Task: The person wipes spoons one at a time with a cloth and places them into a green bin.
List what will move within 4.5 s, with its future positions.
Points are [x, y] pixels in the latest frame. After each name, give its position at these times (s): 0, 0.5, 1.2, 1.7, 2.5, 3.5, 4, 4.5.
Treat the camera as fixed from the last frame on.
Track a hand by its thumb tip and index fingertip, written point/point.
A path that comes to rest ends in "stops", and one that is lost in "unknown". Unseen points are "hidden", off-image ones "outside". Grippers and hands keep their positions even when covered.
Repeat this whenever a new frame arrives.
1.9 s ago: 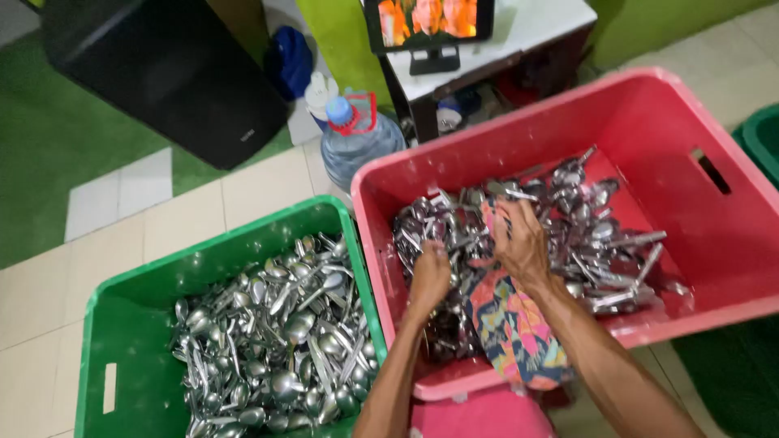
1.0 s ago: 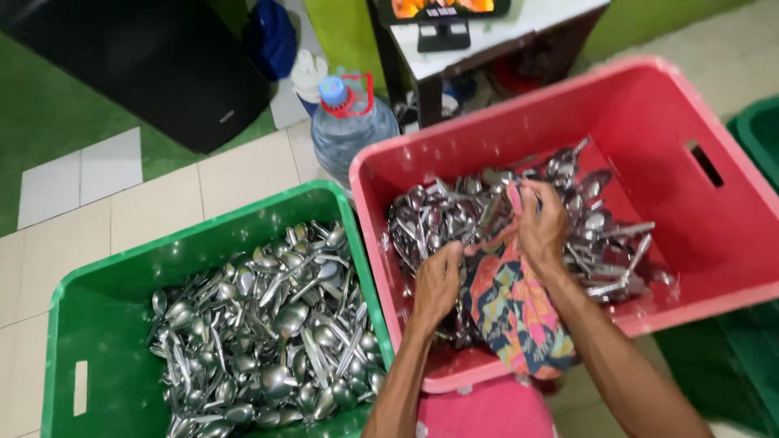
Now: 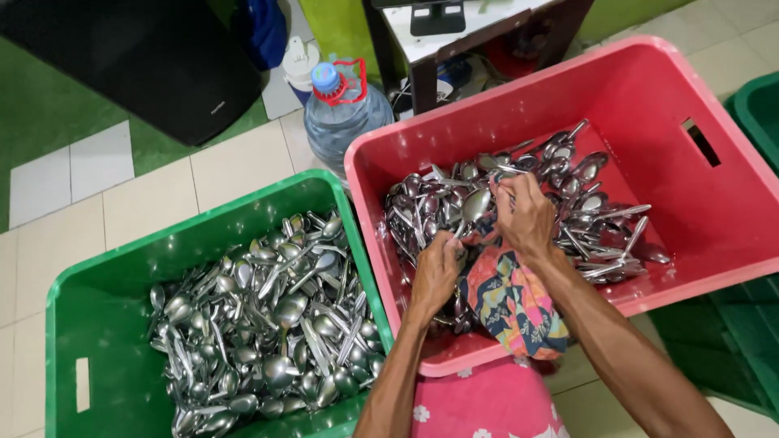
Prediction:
colorful floral cloth: [514, 298] [514, 305] [509, 301] [511, 300] [503, 314] [510, 309] [507, 304] [505, 325]
metal spoon: [470, 214] [464, 217] [459, 215] [497, 217] [435, 244] [486, 212] [467, 226] [420, 213]
left hand: [453, 243]/[457, 248] [451, 237]/[457, 243] [465, 240]/[466, 238] [482, 255]/[477, 258] [402, 206]/[425, 214] [464, 243]/[469, 239] [457, 230]/[470, 231] [416, 214]/[437, 199]
right hand: [502, 187]/[506, 184] [487, 210]/[485, 201] [471, 224]/[462, 221] [504, 199]/[487, 200] [461, 261]/[447, 257] [490, 205]/[489, 210] [499, 206]/[487, 203] [447, 260]/[436, 244]

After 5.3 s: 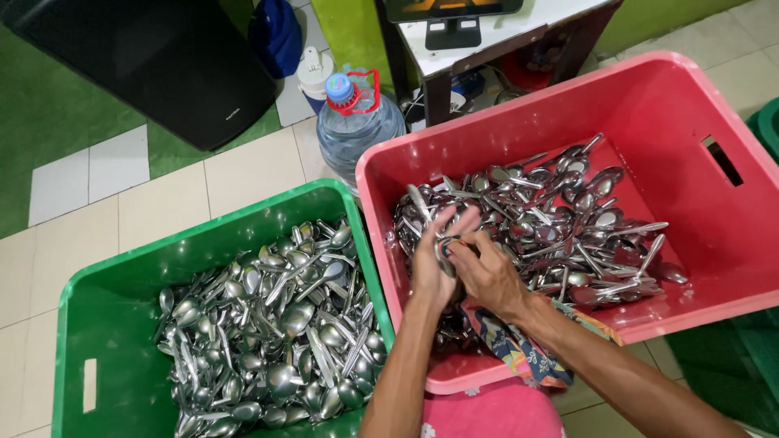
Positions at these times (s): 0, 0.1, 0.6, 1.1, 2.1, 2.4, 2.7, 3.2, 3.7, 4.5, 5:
colorful floral cloth: [514, 338] [512, 336] [511, 326] [515, 313] [515, 290] [528, 289] [542, 292] [538, 301] [539, 306] [538, 319] [534, 334]
metal spoon: [428, 219] [439, 212] [474, 219] [481, 242] [302, 230] hidden hidden hidden hidden hidden hidden
metal spoon: hidden hidden hidden hidden hidden hidden hidden hidden hidden [454, 228] [461, 243]
left hand: [426, 219]/[450, 206] [428, 219]/[455, 204] [489, 247]/[489, 230] [474, 270]/[478, 226] [320, 235]/[316, 219] [362, 300]/[350, 280] [396, 312]/[379, 290] [421, 259]/[416, 247] [449, 239]/[447, 240] [436, 268]/[440, 251] [442, 269]/[440, 272]
right hand: [455, 258]/[451, 243] [457, 251]/[457, 238] [479, 232]/[481, 216] [506, 206]/[506, 198] [515, 203]/[536, 167] [551, 201]/[551, 167] [604, 215]/[603, 193] [585, 221]/[580, 207] [575, 231]/[577, 212] [547, 229]/[549, 210] [499, 244]/[499, 225]

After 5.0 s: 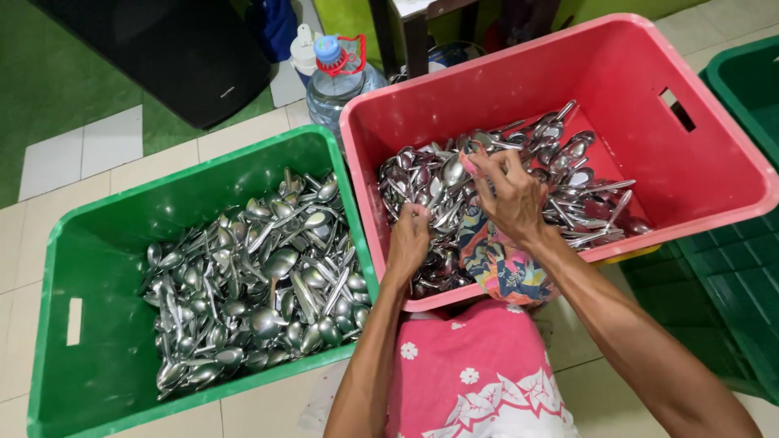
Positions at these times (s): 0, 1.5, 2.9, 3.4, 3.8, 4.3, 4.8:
colorful floral cloth: [504, 255] [499, 257] [495, 226] [498, 262] [496, 237] [503, 248] [505, 249]
metal spoon: [443, 187] [445, 192] [429, 176] [457, 220] [467, 198] [470, 200] [439, 191]
left hand: [425, 210]/[423, 216] [430, 215]/[430, 218] [422, 205]/[436, 210] [451, 227]/[452, 237] [443, 221]/[449, 232] [451, 218]/[382, 194] [488, 233]/[467, 237]
right hand: [474, 176]/[473, 156] [468, 168]/[472, 163] [497, 170]/[486, 178] [462, 179]/[463, 193] [516, 149]/[501, 169] [492, 179]/[489, 179] [502, 164]/[496, 166]

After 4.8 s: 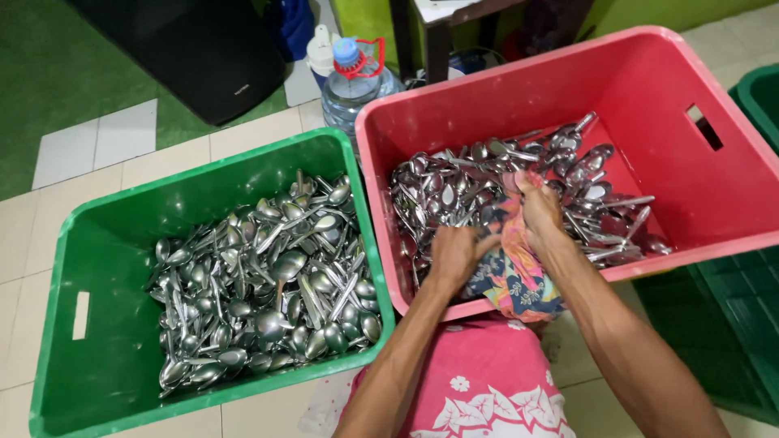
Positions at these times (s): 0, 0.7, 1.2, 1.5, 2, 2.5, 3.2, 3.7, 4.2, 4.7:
colorful floral cloth: [516, 258] [501, 269] [496, 279] [492, 248] [500, 264] [504, 250] [501, 267] [497, 232] [492, 262] [500, 258]
metal spoon: [452, 196] [403, 180] [433, 171] [429, 167] [485, 174] [483, 207] [482, 177] [473, 169] [464, 160] [484, 154]
left hand: [501, 241]/[478, 244] [429, 195]/[444, 207] [440, 191]/[460, 178] [429, 186]/[442, 181] [459, 208]/[468, 218] [462, 215]/[466, 231] [458, 218]/[456, 191] [427, 221]/[434, 200] [460, 217]/[449, 183] [483, 224]/[469, 234]
right hand: [518, 172]/[512, 174] [454, 216]/[447, 194] [444, 210]/[454, 209] [509, 166]/[484, 174] [473, 189]/[464, 194] [521, 160]/[511, 163] [462, 192]/[459, 190] [535, 155]/[518, 163] [473, 185]/[466, 182] [492, 177]/[490, 192]

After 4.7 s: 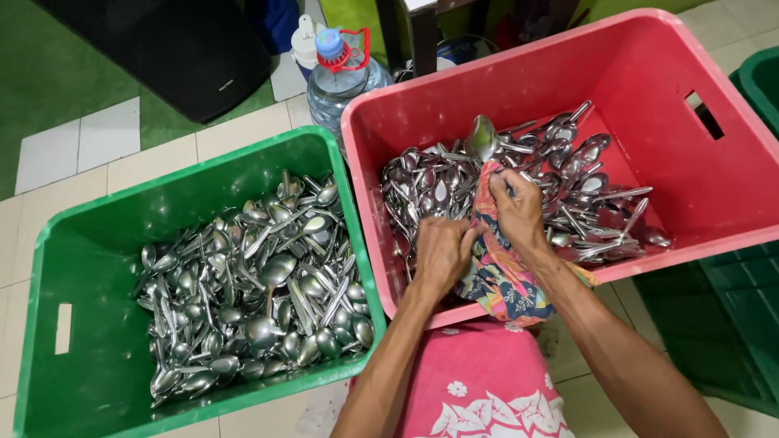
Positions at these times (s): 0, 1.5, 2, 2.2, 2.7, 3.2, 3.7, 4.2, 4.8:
colorful floral cloth: [502, 262] [502, 275] [499, 274] [505, 256] [506, 279] [499, 267] stops
metal spoon: [482, 156] [462, 211] [455, 204] [461, 195] [464, 213] [429, 230] [415, 202] [425, 200] [408, 190]
left hand: [483, 228]/[469, 239] [453, 214]/[459, 223] [449, 210]/[451, 206] [445, 212]/[453, 205] [449, 192]/[430, 175] [399, 169]/[425, 168] [392, 180]/[413, 173] [403, 175]/[414, 180] [387, 179]/[397, 177]
right hand: [491, 178]/[489, 193] [472, 183]/[478, 180] [457, 193]/[456, 180] [494, 160]/[486, 160] [460, 204]/[458, 219] [480, 175]/[469, 183] [438, 239]/[422, 212] [463, 200]/[478, 215] [450, 223]/[431, 188]

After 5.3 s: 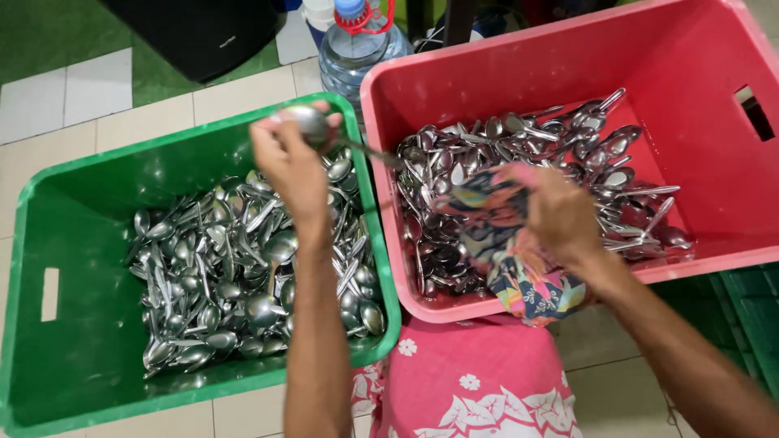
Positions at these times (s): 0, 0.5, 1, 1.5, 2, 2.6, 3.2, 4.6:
colorful floral cloth: [511, 243] [568, 212] [563, 225] [531, 247] [532, 245] [535, 273] [532, 249] [531, 272]
left hand: [284, 111]/[290, 114] [382, 169]/[371, 147] [536, 188]/[549, 173] [433, 223]/[429, 220] [433, 212]/[430, 211] [435, 184]/[441, 193] [433, 191]/[433, 189] [424, 180]/[440, 188]
right hand: [530, 188]/[514, 181] [631, 106]/[607, 132] [573, 152]/[576, 117] [529, 157]/[541, 149] [523, 162]/[529, 155] [474, 197]/[458, 165] [537, 159]/[548, 137] [480, 206]/[475, 193]

